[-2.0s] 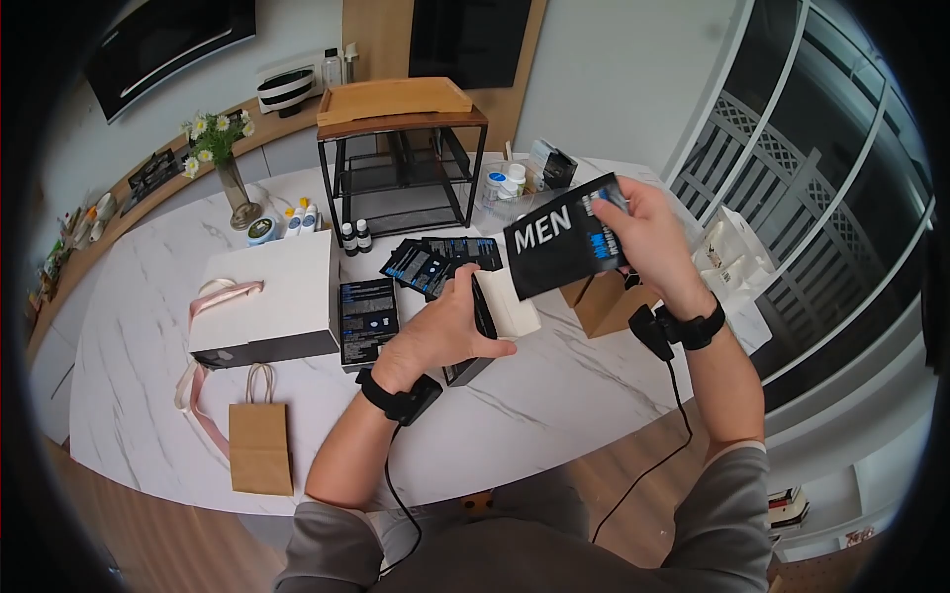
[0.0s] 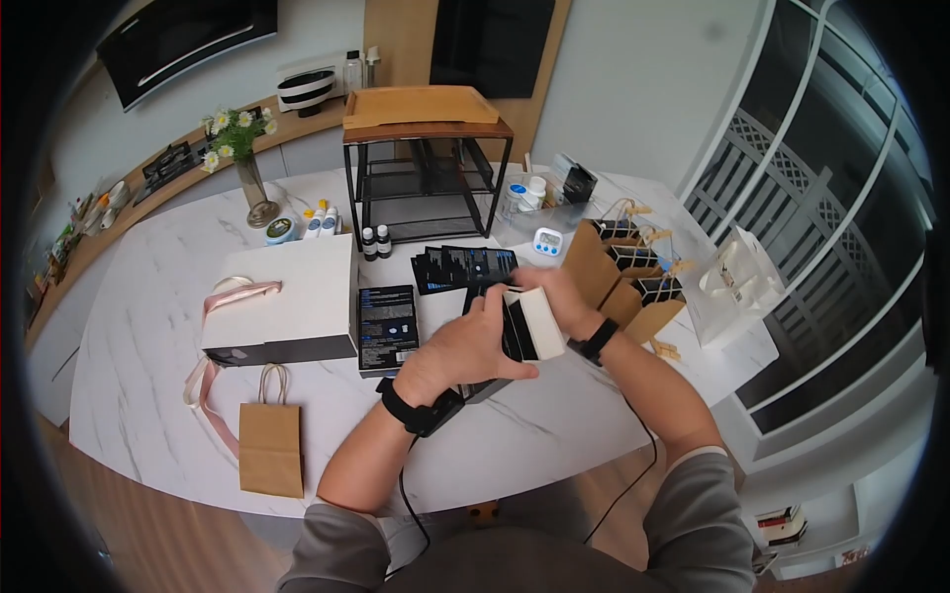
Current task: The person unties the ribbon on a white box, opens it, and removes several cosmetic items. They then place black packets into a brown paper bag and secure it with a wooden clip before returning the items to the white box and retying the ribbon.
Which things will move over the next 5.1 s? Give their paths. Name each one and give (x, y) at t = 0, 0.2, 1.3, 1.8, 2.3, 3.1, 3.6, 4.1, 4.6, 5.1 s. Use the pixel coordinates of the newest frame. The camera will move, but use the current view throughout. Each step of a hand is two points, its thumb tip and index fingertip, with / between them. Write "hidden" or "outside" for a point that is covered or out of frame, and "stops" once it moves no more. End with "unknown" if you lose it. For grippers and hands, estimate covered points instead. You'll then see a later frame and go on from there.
black MEN sachet: (487, 291) (549, 228) hidden hidden hidden hidden hidden hidden hidden hidden
black MEN sachet: hidden hidden hidden (550, 288) (577, 286) hidden hidden hidden hidden hidden
black MEN sachet: hidden hidden (486, 268) (486, 268) (486, 268) (473, 268) (510, 271) (583, 278) (549, 317) (517, 329)
left hand: (531, 375)/(499, 290) (529, 368)/(490, 283) (526, 363)/(488, 277) (523, 363)/(488, 277) (526, 364)/(490, 280) (531, 398)/(516, 310) (527, 380)/(504, 292) stops
right hand: (517, 284)/(517, 286) (580, 228)/(580, 233) (530, 337)/(508, 308) (568, 300)/(568, 288) (602, 263)/(595, 255) (490, 296)/(482, 256) (506, 304)/(494, 294) (603, 265)/(600, 263) (549, 273)/(541, 269) (523, 329)/(523, 323)

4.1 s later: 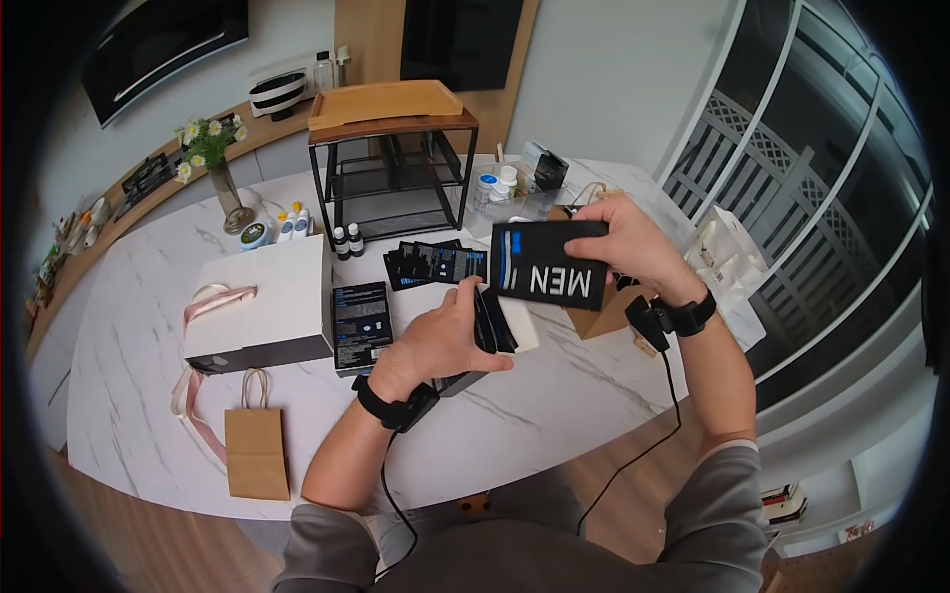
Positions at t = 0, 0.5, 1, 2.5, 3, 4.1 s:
black MEN sachet: (549, 264) (516, 305) (486, 320) hidden hidden hidden
black MEN sachet: (450, 265) (450, 265) (450, 265) (549, 263) (516, 305) hidden
black MEN sachet: hidden hidden hidden (433, 263) (433, 263) (538, 226)
right hand: (569, 249)/(566, 247) (513, 260)/(507, 257) (493, 319)/(492, 313) (571, 239)/(569, 237) (502, 238)/(513, 263) (553, 212)/(548, 217)

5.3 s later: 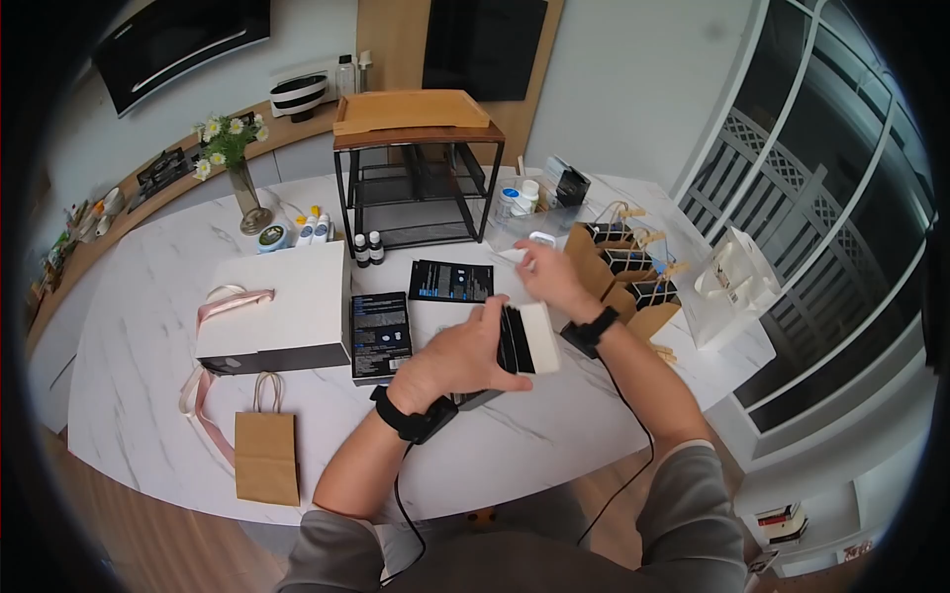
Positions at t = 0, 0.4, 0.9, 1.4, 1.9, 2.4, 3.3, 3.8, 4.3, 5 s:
black MEN carton: (494, 363) (495, 368) (494, 367) (496, 360) (492, 363) (505, 382) (490, 354) (486, 359) (486, 356) (481, 340)
black MEN sachet: (453, 282) (455, 286) (499, 290) (603, 299) (564, 316) hidden hidden hidden hidden hidden
black MEN sachet: hidden hidden (467, 317) (467, 317) (467, 317) (467, 317) (613, 264) (562, 305) (511, 323) hidden
left hand: (525, 389)/(499, 302) (522, 403)/(505, 315) (520, 397)/(506, 308) (530, 380)/(493, 293) (530, 382)/(492, 292) (531, 413)/(525, 323) (524, 376)/(488, 289) (519, 378)/(484, 293) (518, 377)/(484, 290) (497, 377)/(472, 269)
right hand: (510, 268)/(518, 254) (477, 314)/(472, 288) (521, 336)/(521, 331) (618, 255)/(611, 258) (572, 272)/(571, 278) (503, 318)/(495, 285) (622, 244)/(612, 241) (581, 270)/(571, 274) (515, 284)/(518, 309) (492, 281)/(494, 262)

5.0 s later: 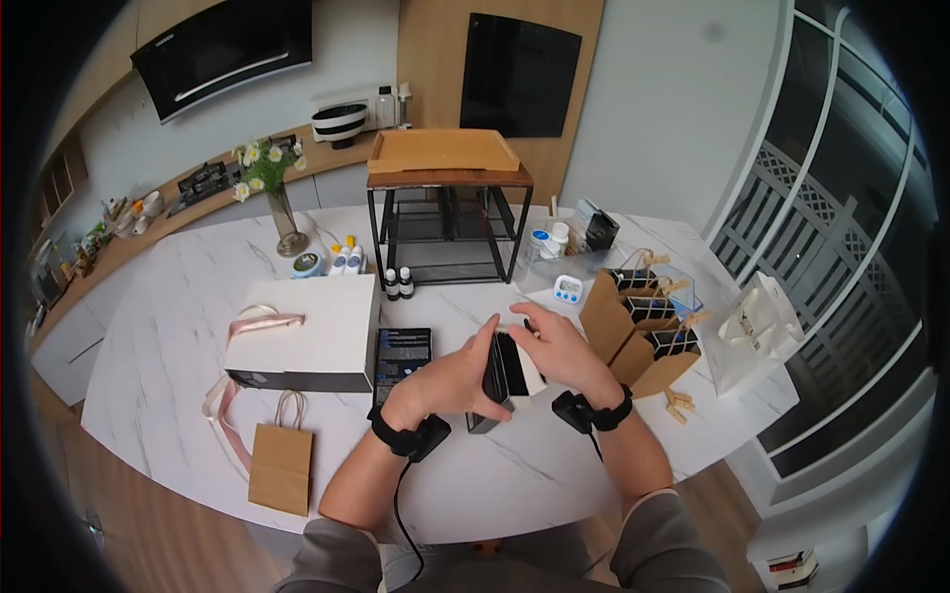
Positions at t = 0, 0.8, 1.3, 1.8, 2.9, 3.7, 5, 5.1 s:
black MEN carton: (496, 382) (512, 372) (509, 374) (504, 375) (485, 341) (405, 362) stops
left hand: (508, 419)/(493, 314) (516, 403)/(502, 325) (522, 406)/(506, 320) (522, 403)/(505, 316) (469, 366)/(466, 268) (389, 424)/(375, 379) (248, 486)/(252, 449) (268, 515)/(234, 451)
right hand: (510, 327)/(515, 307) (512, 332)/(510, 317) (506, 344)/(514, 329) (505, 336)/(506, 331) (501, 341)/(483, 340) (426, 413)/(423, 378) (532, 378)/(534, 382) (535, 376)/(536, 379)

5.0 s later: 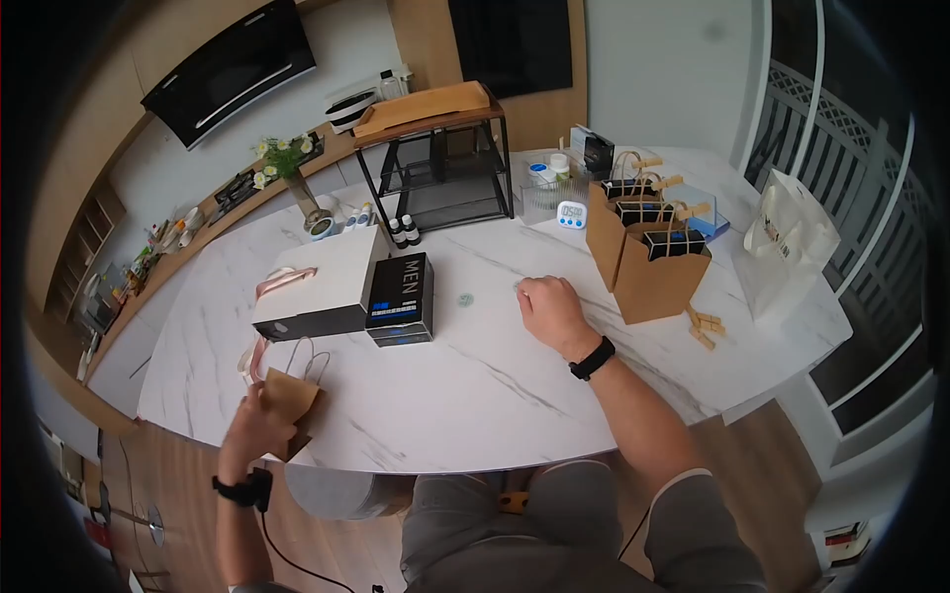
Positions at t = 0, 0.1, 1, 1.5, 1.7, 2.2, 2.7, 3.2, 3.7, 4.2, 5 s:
brown paper bag: (291, 411) (272, 405) (504, 240) (505, 241) (504, 246) (487, 263) (510, 273) (518, 281) (553, 305) (541, 314) (539, 302)
left hand: (274, 432)/(275, 394) (265, 434)/(243, 378) (498, 259)/(452, 198) (452, 225)/(458, 229) (453, 226)/(457, 234) (453, 229)/(459, 228) (483, 260)/(493, 252) (469, 235)/(469, 213) (501, 263)/(501, 261) (499, 280)/(506, 249) (484, 263)/(494, 242)
right hand: (522, 297)/(526, 301) (523, 293)/(527, 297) (523, 289)/(527, 261) (544, 275)/(545, 272) (550, 270)/(549, 270) (547, 274)/(532, 263) (519, 289)/(514, 273) (514, 311)/(510, 280) (556, 310)/(547, 297) (540, 302)/(531, 292) (527, 295)/(518, 289)

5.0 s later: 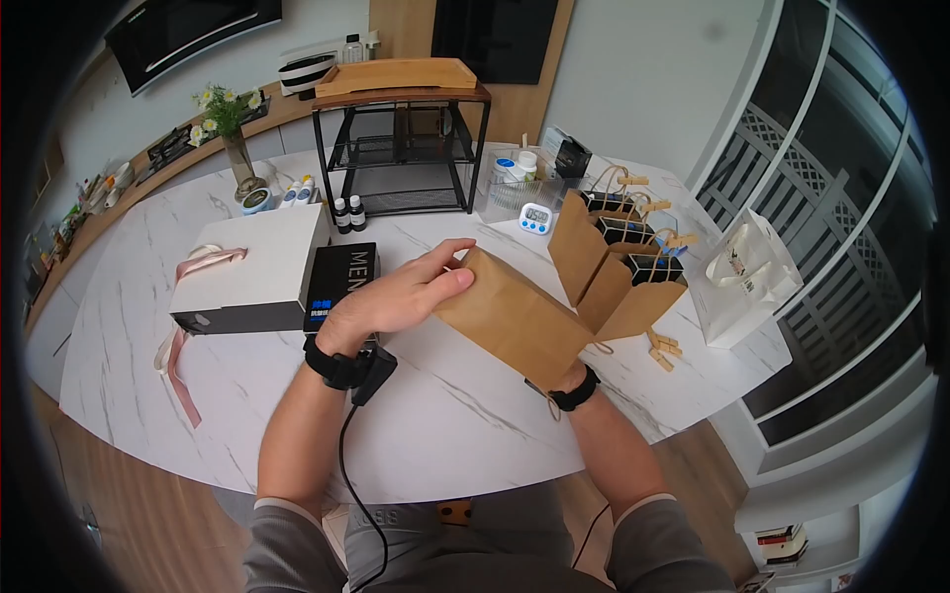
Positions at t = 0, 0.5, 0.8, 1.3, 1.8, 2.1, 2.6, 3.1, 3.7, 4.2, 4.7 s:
black MEN carton: (340, 283) (340, 283) (340, 283) (340, 283) (340, 283) (340, 283) (340, 283) (329, 289) (332, 376) (332, 380) (431, 411)
black carton with printed back: (333, 337) (333, 337) (333, 337) (333, 337) (333, 337) (333, 337) (333, 337) (313, 357) (341, 440) (347, 448) hidden
brown paper bag: (514, 317) (441, 222) (466, 225) (500, 245) (474, 290) stops
left hand: (467, 272)/(471, 244) (361, 190)/(385, 183) (378, 195)/(411, 203) (427, 233)/(422, 185) (414, 266)/(441, 243) (371, 239)/(385, 212) (348, 268)/(344, 235) (306, 324)/(307, 351) (283, 376)/(285, 383) (297, 390)/(300, 411) (372, 381)/(370, 359)
right hand: (508, 311)/(496, 303) (548, 266)/(536, 262) (517, 284)/(525, 247) (520, 285)/(528, 275) (509, 291)/(524, 257) (528, 298)/(543, 277) (367, 334)/(385, 306) (362, 310)/(366, 297) (383, 406)/(388, 367) (371, 350)/(388, 367) (452, 389)/(445, 370)

